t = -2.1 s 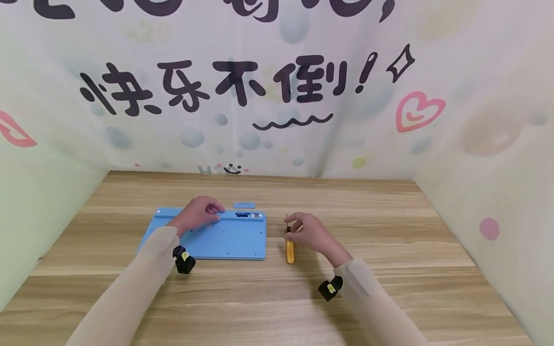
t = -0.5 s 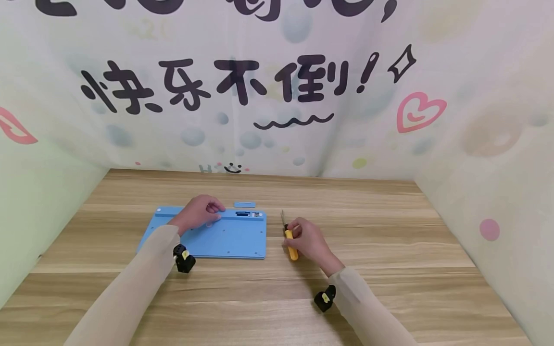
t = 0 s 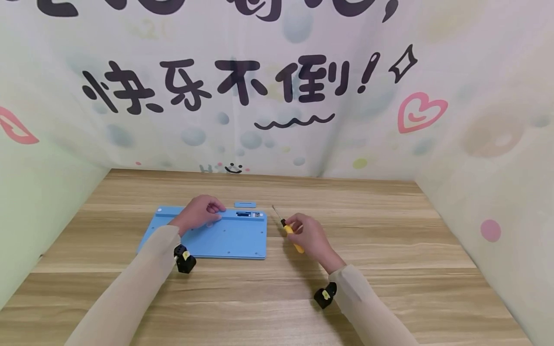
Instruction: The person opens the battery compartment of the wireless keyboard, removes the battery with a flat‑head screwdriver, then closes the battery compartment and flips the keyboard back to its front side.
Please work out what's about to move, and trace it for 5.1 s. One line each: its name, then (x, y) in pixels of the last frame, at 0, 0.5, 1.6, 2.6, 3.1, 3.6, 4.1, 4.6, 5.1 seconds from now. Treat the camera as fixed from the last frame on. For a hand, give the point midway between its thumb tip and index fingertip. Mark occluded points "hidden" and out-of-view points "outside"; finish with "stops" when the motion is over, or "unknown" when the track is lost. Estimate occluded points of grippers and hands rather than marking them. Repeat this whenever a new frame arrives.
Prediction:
yellow-handled flat-head screwdriver: (288, 230) (283, 221) (272, 214) (271, 212) (274, 211) (275, 208) (272, 205) (269, 200) (267, 199)
right hand: (286, 231) (283, 222) (275, 214) (275, 213) (277, 211) (277, 207) (274, 203) (270, 198) (268, 199)

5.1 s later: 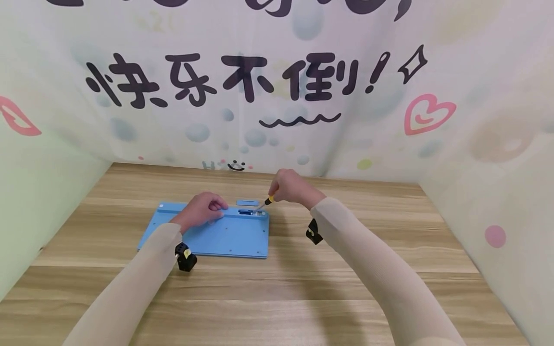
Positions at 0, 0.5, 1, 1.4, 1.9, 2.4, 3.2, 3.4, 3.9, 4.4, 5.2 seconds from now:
yellow-handled flat-head screwdriver: (271, 198) (270, 198) (271, 197) (269, 197) (265, 197) (254, 198) (250, 200) (253, 198) (260, 199) (271, 201) (276, 208)
right hand: (272, 198) (270, 198) (271, 196) (269, 197) (268, 195) (249, 190) (241, 189) (250, 189) (262, 198) (269, 201) (276, 209)

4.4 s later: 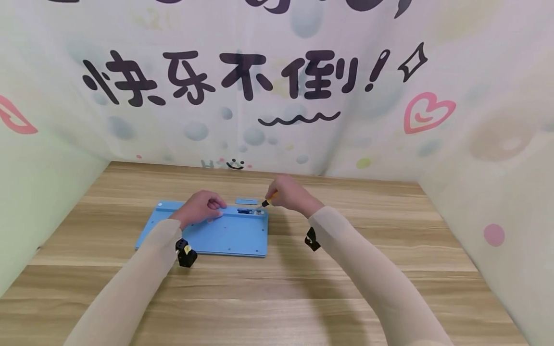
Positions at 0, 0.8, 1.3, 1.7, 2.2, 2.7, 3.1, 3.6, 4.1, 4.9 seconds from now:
yellow-handled flat-head screwdriver: (270, 200) (275, 207) (273, 204) (261, 198) (268, 202) (274, 209) (268, 214) (272, 219) (278, 221) (293, 223)
left hand: (223, 210) (223, 209) (222, 209) (222, 209) (223, 209) (222, 210) (223, 210) (223, 210) (234, 211) (248, 214)
right hand: (268, 200) (275, 208) (272, 204) (266, 196) (269, 202) (273, 210) (269, 217) (273, 220) (279, 225) (291, 228)

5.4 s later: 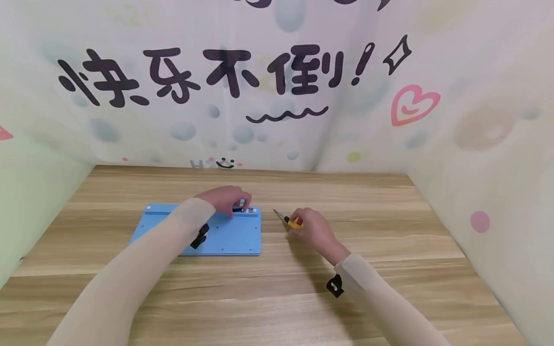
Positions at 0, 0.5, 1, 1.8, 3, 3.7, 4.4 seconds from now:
yellow-handled flat-head screwdriver: (291, 223) (292, 229) (295, 237) (295, 236) (286, 237) (289, 246) (289, 246)
right hand: (289, 228) (291, 233) (288, 237) (291, 238) (284, 232) (271, 224) (251, 227)

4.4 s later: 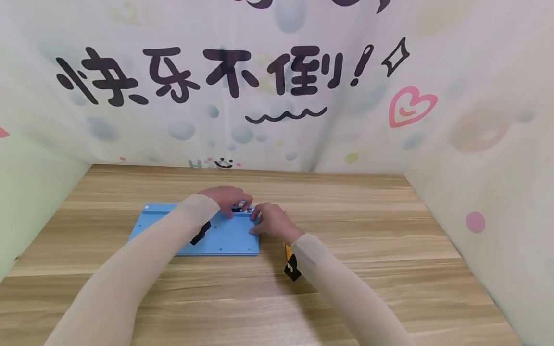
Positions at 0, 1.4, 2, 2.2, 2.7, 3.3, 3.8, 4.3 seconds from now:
small dark battery: (236, 210) (240, 208) (234, 194) (227, 192) (208, 194) (204, 199) (203, 199) hidden
left hand: (237, 214) (241, 208) (236, 194) (229, 193) (211, 195) (206, 200) stops

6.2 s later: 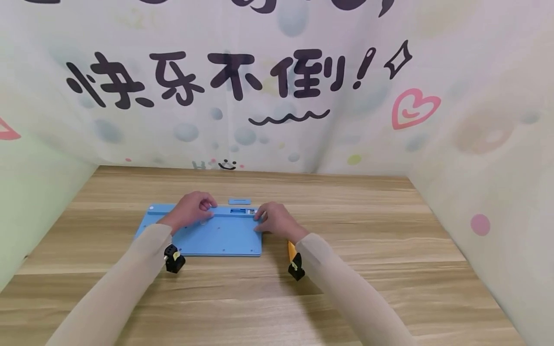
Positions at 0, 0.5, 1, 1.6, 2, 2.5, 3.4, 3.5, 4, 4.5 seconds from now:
right hand: (254, 225) (255, 207) (250, 200) (244, 202) (243, 201) (243, 202) (246, 203) (246, 203) (246, 208) (246, 209)

